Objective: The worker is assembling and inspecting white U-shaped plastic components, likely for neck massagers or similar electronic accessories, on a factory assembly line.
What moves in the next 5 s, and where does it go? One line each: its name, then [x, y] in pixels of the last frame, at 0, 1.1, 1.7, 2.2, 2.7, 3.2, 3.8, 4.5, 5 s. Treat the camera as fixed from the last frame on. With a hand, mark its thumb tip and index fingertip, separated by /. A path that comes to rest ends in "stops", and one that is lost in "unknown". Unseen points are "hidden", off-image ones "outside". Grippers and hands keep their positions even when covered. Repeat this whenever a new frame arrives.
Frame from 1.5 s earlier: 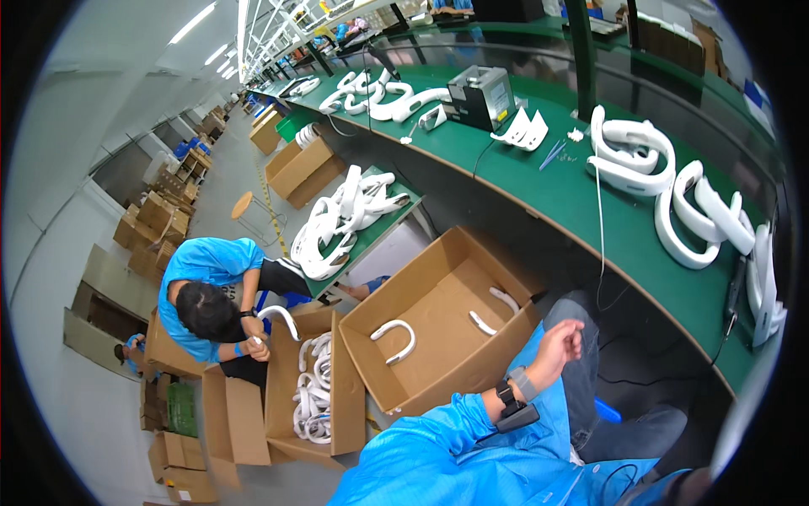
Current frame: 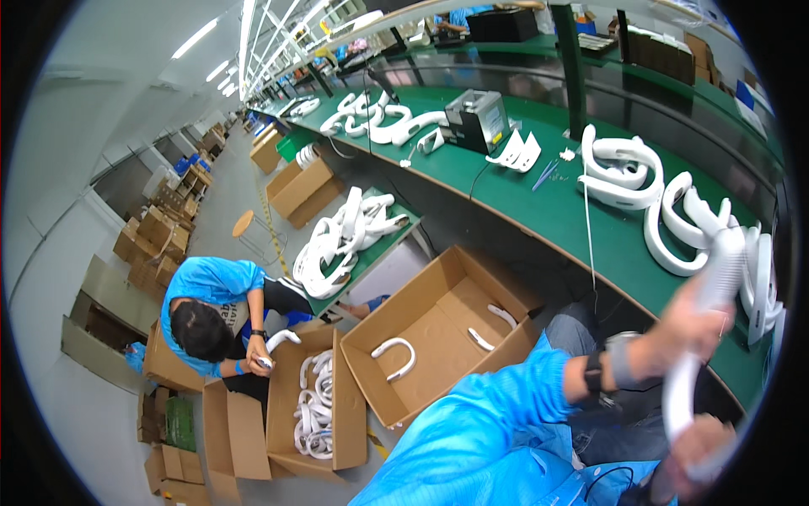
white U-shaped neck fan: [689, 354] [620, 352] [632, 380] [642, 375] [676, 361] [666, 362] [606, 384] [498, 339] [401, 290]
left hand: [714, 321]/[716, 264] [584, 344]/[590, 335] [550, 320]/[567, 315] [524, 316]/[544, 318] [545, 355]/[548, 345] [550, 365]/[553, 352] [554, 381]/[554, 348] [509, 379]/[510, 363] [443, 338]/[439, 331]

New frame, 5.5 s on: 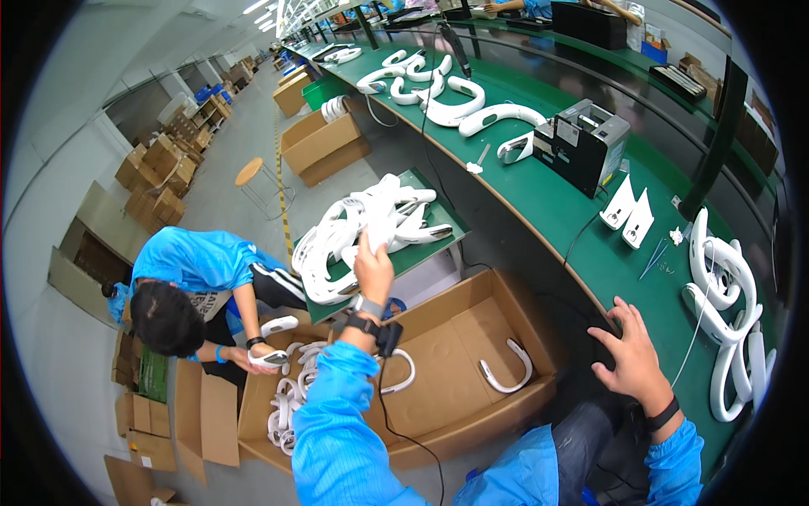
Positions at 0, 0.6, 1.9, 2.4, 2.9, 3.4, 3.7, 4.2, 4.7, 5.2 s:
white U-shaped neck fan: [379, 218] [404, 176] [409, 201] [403, 220] [388, 211] [380, 200] [382, 203] [378, 204] [378, 200] [369, 207]
left hand: [378, 247]/[362, 232] [374, 194]/[363, 184] [358, 213]/[350, 209] [441, 335]/[440, 329] [370, 238]/[353, 224] [351, 213]/[346, 198] [362, 222]/[354, 209] [364, 227]/[355, 214] [359, 211]/[353, 199] [350, 223]/[343, 213]

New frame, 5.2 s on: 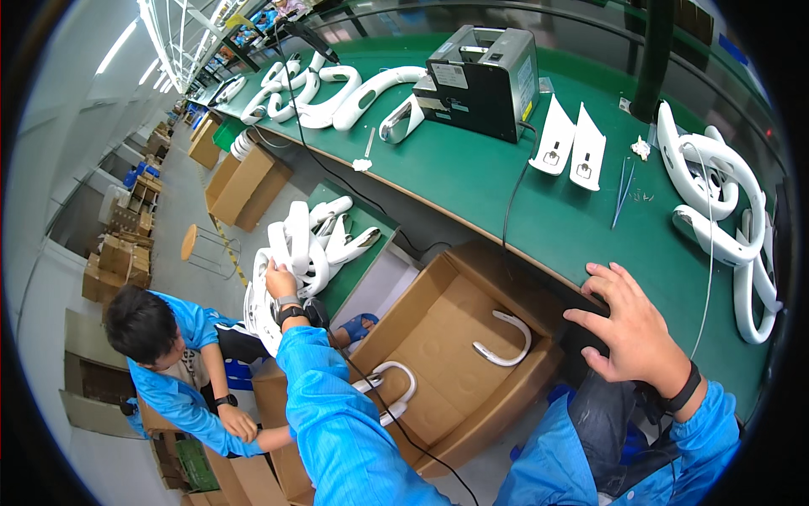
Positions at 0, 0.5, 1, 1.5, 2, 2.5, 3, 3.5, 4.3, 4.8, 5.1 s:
white U-shaped neck fan: hidden hidden hidden hidden hidden hidden [686, 491] [696, 480] [671, 474] [673, 474] [661, 478]
left hand: [281, 265]/[272, 257] [408, 336]/[397, 327] [623, 426]/[626, 418] [611, 407]/[617, 398] [609, 400]/[614, 391] unknown
right hand: [594, 351]/[578, 318] [594, 345]/[580, 318] [616, 455]/[614, 449] unknown

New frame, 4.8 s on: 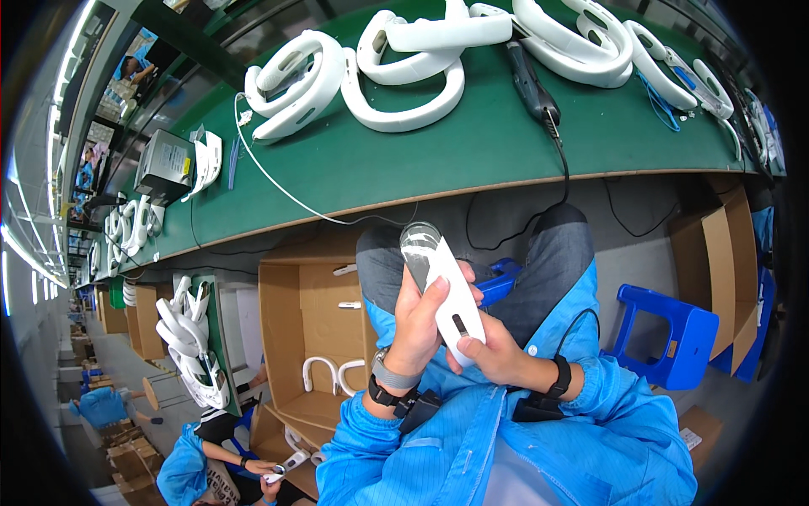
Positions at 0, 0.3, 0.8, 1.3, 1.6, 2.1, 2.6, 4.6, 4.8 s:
white U-shaped neck fan: [447, 299] [437, 311] [450, 347] [455, 339] [458, 331] [433, 315] [438, 321] [370, 305] [339, 312]
left hand: [440, 275]/[443, 248] [380, 266]/[406, 234] [338, 277]/[367, 277] [320, 286]/[359, 275] [322, 301]/[366, 278] [351, 289]/[363, 259] [313, 298]/[334, 305] [363, 324]/[381, 296] [339, 337]/[352, 309]
right hand: [459, 340]/[446, 331] [448, 358]/[442, 334] [511, 302]/[511, 264] [516, 304]/[500, 259] [524, 306]/[507, 258] [482, 356]/[470, 311] [492, 296]/[486, 262] [398, 299]/[395, 286] [347, 208]/[349, 206]

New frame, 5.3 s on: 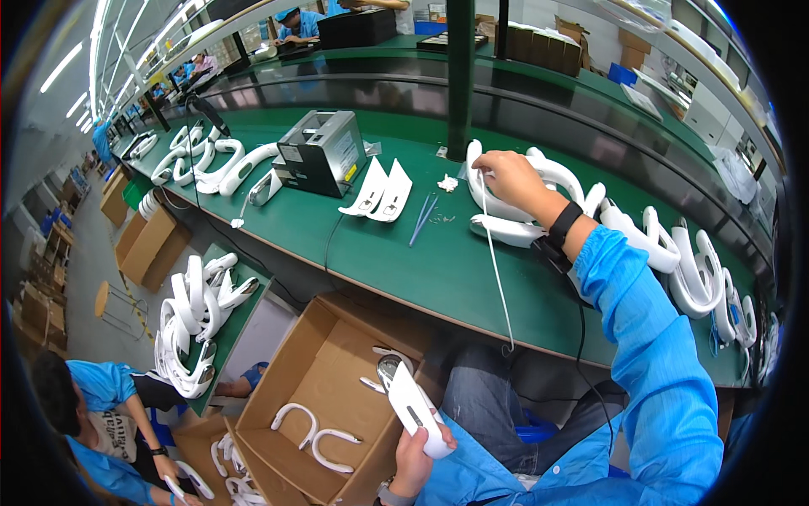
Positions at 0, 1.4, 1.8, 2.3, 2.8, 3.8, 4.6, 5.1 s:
white U-shaped neck fan: [412, 405] [403, 400] [416, 406] [441, 410] [472, 406] [486, 412] [498, 425] [499, 425]
white charging cable: [497, 268] [513, 405] [485, 450] [512, 452] [529, 449] [507, 468] [505, 480] [505, 480]
left hand: [420, 428]/[432, 413] [412, 434]/[426, 413] [410, 441]/[438, 419] [442, 445]/[465, 428] [479, 437]/[496, 426] [475, 448]/[481, 434] [478, 457]/[482, 449] [483, 454]/[484, 451]
right hand: [488, 175]/[478, 168] [453, 379]/[451, 375] [446, 425]/[445, 422] [469, 429]/[472, 424] [496, 422]/[501, 418] [515, 429]/[507, 429] [497, 459]/[488, 461] [498, 458]/[489, 460]

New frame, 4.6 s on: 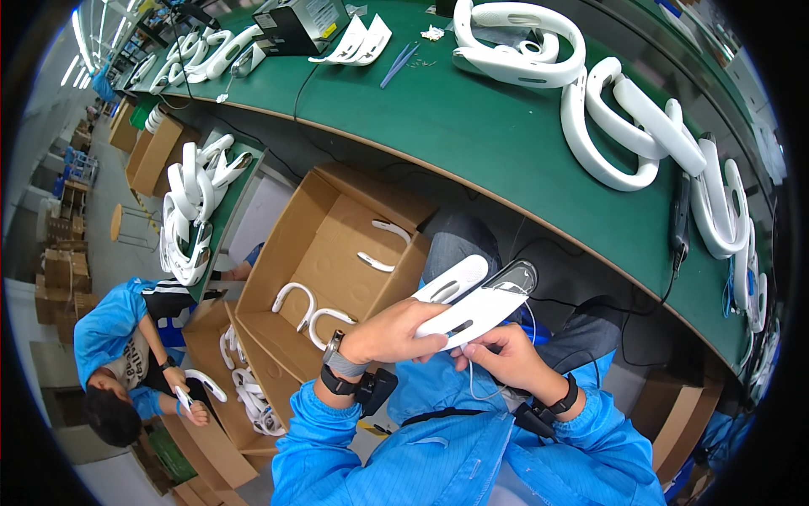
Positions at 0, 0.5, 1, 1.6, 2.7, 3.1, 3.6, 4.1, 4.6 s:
white U-shaped neck fan: [470, 307] [472, 307] [473, 308] [453, 287] [332, 268] [331, 270] [334, 268] [371, 291] [521, 342]
white charging cable: [473, 382] [473, 382] [481, 383] [506, 369] [572, 171] [573, 173] [575, 171] [494, 131] [494, 131]
left hand: [442, 343]/[450, 334] [448, 340]/[451, 337] [449, 342]/[452, 336] [435, 330]/[444, 323] [330, 296]/[344, 290] [330, 297]/[343, 291] [333, 296]/[347, 290] [345, 328]/[361, 323] [486, 373]/[491, 364]
right hand: [466, 351]/[456, 352] [467, 350]/[457, 351] [469, 352]/[462, 354] [462, 339]/[463, 347] [482, 25]/[486, 27] [485, 25]/[488, 28] [482, 30]/[486, 29] [440, 320]/[434, 306] [525, 379]/[522, 324]

